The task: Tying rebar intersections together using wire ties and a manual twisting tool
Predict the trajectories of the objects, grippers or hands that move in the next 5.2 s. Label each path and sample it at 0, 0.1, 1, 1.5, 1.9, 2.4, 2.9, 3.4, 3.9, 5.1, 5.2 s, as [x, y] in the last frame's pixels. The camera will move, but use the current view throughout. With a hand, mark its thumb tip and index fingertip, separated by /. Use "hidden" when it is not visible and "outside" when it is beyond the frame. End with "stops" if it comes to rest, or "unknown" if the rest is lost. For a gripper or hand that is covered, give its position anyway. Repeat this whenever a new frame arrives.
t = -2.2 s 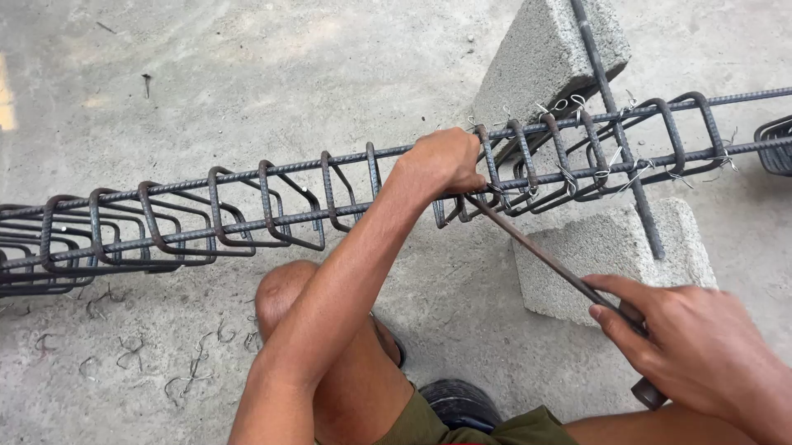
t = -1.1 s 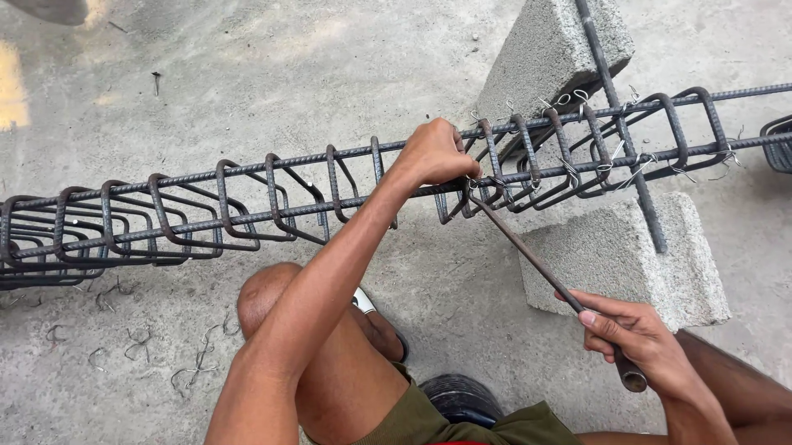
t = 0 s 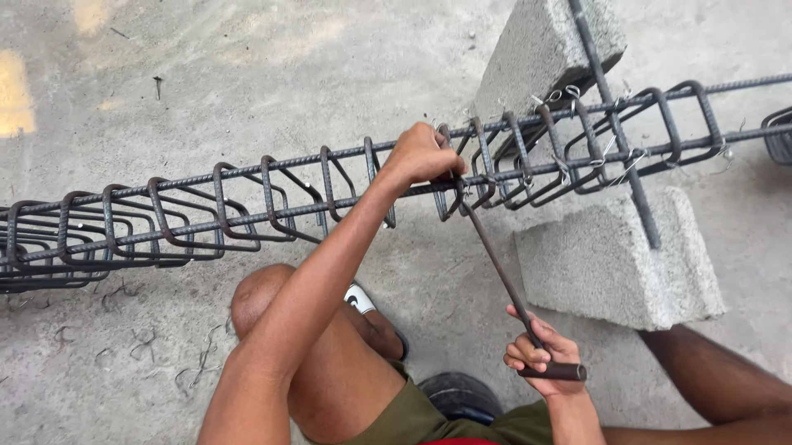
steel hook twisting tool with T-handle: [510, 289] [514, 292] [530, 306] [529, 302] [529, 298] [527, 297] [532, 288] [537, 286] [521, 255] [483, 212] [491, 221]
left hand: [459, 172]/[446, 172] [454, 176]/[446, 173] [461, 192]/[444, 191] [450, 186]/[444, 188] [449, 193]/[433, 189] [453, 195]/[434, 186] [449, 194]/[433, 183] [451, 189]/[435, 187] [411, 157]/[406, 165] [465, 200]/[447, 187] [456, 195]/[446, 186]
right hand: [538, 324]/[510, 309] [542, 326]/[515, 309] [553, 318]/[543, 312] [555, 315]/[547, 310] [558, 310]/[550, 311] [554, 310]/[552, 318] [564, 305]/[555, 301] [566, 304]/[559, 304] [547, 310]/[538, 276] [488, 253]/[490, 221] [493, 269]/[501, 232]

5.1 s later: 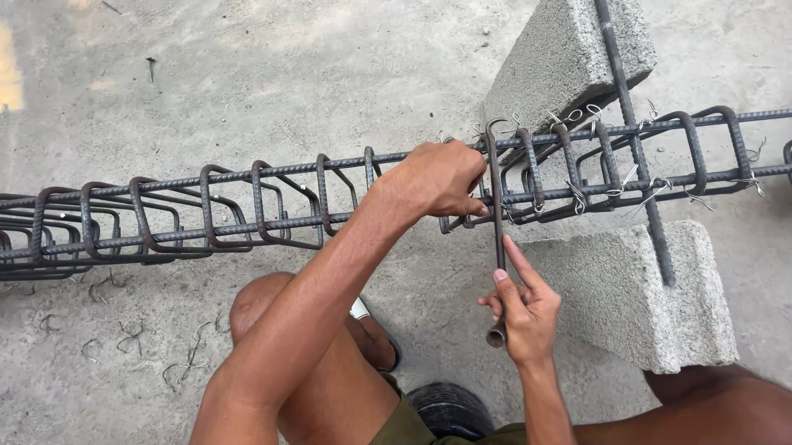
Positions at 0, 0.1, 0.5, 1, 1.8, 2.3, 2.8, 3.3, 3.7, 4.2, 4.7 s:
steel hook twisting tool with T-handle: [499, 229] [507, 239] [522, 310] [509, 318] [489, 315] [482, 244] [476, 217] [513, 252] [657, 271] [717, 222] [645, 172]
left hand: [480, 214]/[461, 197] [469, 206]/[460, 197] [477, 199]/[462, 200] [475, 189]/[455, 201] [472, 187]/[454, 190] [429, 115]/[417, 124] [427, 120]/[416, 128] [388, 65]/[381, 71] [178, 261]/[198, 272] [317, 335]/[305, 331] [316, 376]/[295, 380]
right hand: [502, 273]/[506, 239] [507, 291]/[517, 251] [545, 382]/[540, 335] [536, 365]/[522, 323] [512, 360]/[501, 320] [487, 297]/[494, 258] [478, 264]/[485, 229] [518, 315]/[526, 276] [679, 375]/[681, 319] [722, 324]/[717, 266] [679, 243]/[678, 196]

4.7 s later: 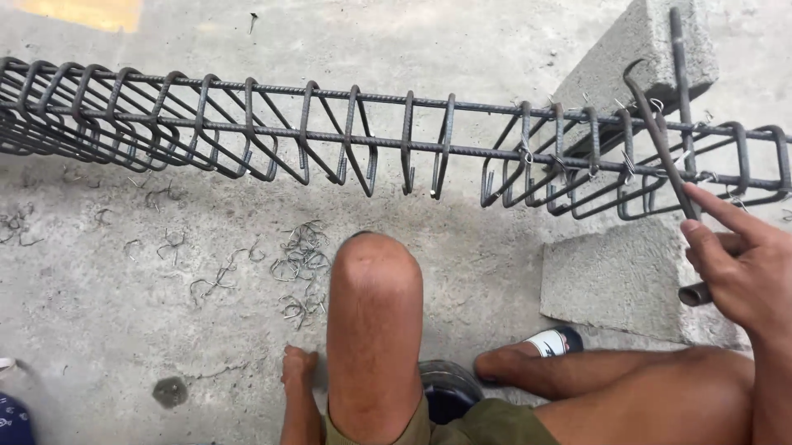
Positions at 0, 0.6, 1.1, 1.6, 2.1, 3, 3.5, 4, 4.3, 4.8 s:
steel hook twisting tool with T-handle: [668, 167] [654, 169] [649, 179] [634, 219] [558, 166] [402, 181] [412, 181] [433, 174] [444, 182] [477, 174]
bunch of bent wire ties: [300, 307] [301, 316] [292, 318] [245, 287] [170, 237] [389, 58] [399, 55] [407, 60] [409, 63] [419, 68]
rectangular rebar stirrup: [445, 141] [445, 141] [445, 141] [445, 141] [445, 141] [445, 141] [425, 147] [452, 156] [457, 162] [457, 162]
left hand: [316, 350]/[294, 351] [314, 309]/[300, 310] [319, 300]/[315, 304] [287, 297]/[289, 296] [174, 232]/[181, 225] [389, 49]/[393, 41] [404, 49]/[407, 45] [411, 52]/[414, 51] [413, 59]/[415, 57] [416, 65]/[420, 60]
right hand: [691, 228]/[694, 189] [674, 223]/[677, 186] [674, 235]/[673, 197] [668, 278]/[655, 233] [568, 212]/[567, 183] [398, 224]/[405, 205] [406, 226]/[416, 207] [428, 213]/[435, 196] [437, 222]/[448, 205] [469, 214]/[479, 198]

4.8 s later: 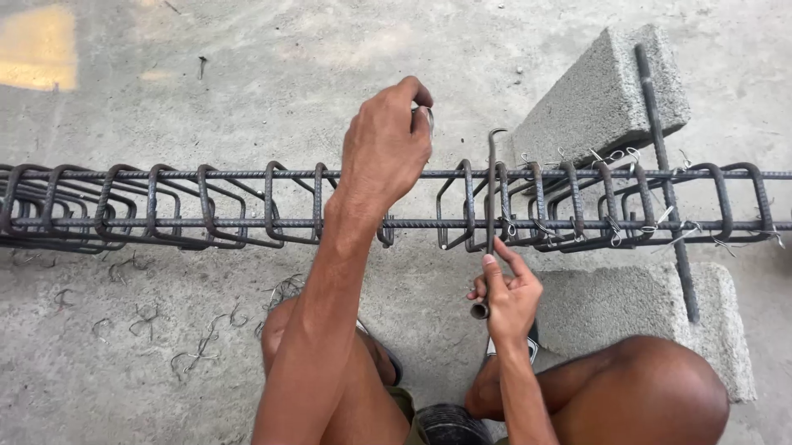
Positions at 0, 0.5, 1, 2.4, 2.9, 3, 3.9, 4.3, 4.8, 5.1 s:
steel hook twisting tool with T-handle: [490, 215] [479, 221] [482, 217] [535, 210] [541, 203] [530, 204] [526, 203] [565, 200] [536, 205] [544, 197]
bunch of bent wire ties: [424, 117] [445, 136] [443, 134] [474, 157] [473, 154] [472, 154] [452, 149] stops
rectangular rebar stirrup: [467, 204] [467, 204] [467, 204] [479, 211] [482, 211] [482, 211] [487, 200] [498, 200] [509, 213] [509, 213]
left hand: [422, 116]/[426, 109] [435, 130]/[444, 122] [435, 130]/[442, 124] [478, 166]/[463, 165] [475, 168]/[459, 169] [473, 166]/[457, 168] [455, 159]/[441, 160] [453, 160]/[439, 162] stops
right hand: [485, 261]/[493, 240] [477, 266]/[482, 243] [481, 260]/[484, 239] [523, 258]/[529, 235] [537, 251]/[538, 226] [532, 249]/[531, 227] [529, 251]/[529, 228] [565, 245]/[568, 222] [544, 251]/[541, 228] [545, 244]/[542, 222]

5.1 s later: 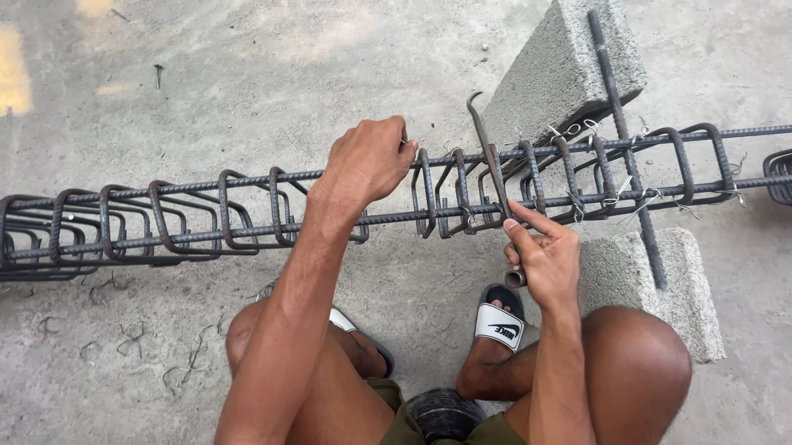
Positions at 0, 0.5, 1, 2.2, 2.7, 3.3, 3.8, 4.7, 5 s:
steel hook twisting tool with T-handle: [497, 180] [490, 183] [472, 189] [684, 226] stops
bunch of bent wire ties: [406, 141] [407, 143] [409, 143] [439, 141] [473, 138] [488, 138] [491, 157] [469, 176] [463, 173]
left hand: [406, 150]/[396, 153] [407, 150]/[397, 153] [411, 152]/[399, 154] [433, 124]/[431, 143] [462, 103]/[461, 137] [485, 109]/[484, 141] [500, 129]/[502, 155] [465, 158]/[466, 186] [450, 176]/[447, 203]
right hand: [511, 226]/[507, 204] [504, 228]/[500, 205] [491, 235]/[487, 211] [697, 272]/[704, 248] [480, 170]/[481, 119] [475, 177]/[478, 158] [484, 171]/[489, 173] [500, 167]/[479, 156] [498, 172]/[476, 176]

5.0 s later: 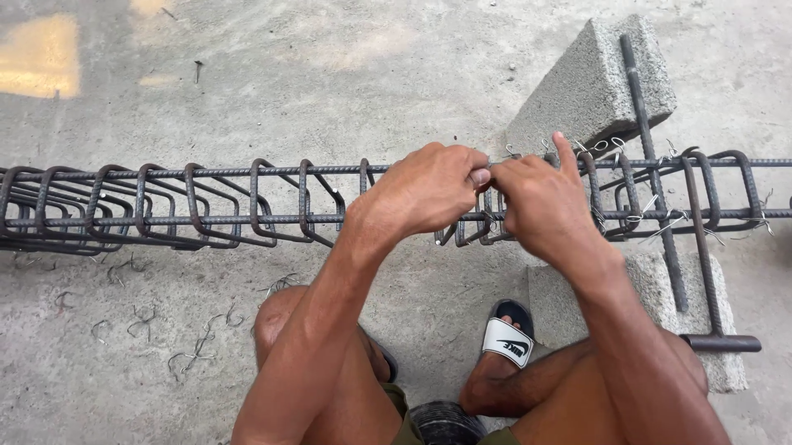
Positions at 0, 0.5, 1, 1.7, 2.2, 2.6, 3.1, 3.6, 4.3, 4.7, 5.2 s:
bunch of bent wire ties: [483, 180] [489, 201] [499, 211] [494, 209] [506, 220] [516, 199] [517, 211] [516, 215] [497, 170] [504, 164] [508, 164]
left hand: [471, 182]/[466, 207] [475, 194]/[472, 214] [485, 213]/[482, 222] [481, 212]/[477, 232] [500, 231]/[483, 230] [524, 179]/[484, 220] [509, 211]/[489, 237] [502, 217]/[492, 240] [491, 145]/[467, 185] [503, 136]/[490, 181] [492, 130]/[495, 175]
right hand: [516, 183]/[494, 186] [499, 200]/[477, 228] [510, 218]/[498, 234] [493, 212]/[486, 242] [507, 225]/[519, 259] [534, 211]/[530, 246] [524, 216]/[526, 248] [523, 220]/[541, 252] [505, 190]/[509, 174] [512, 165]/[523, 186] [505, 179]/[512, 181]

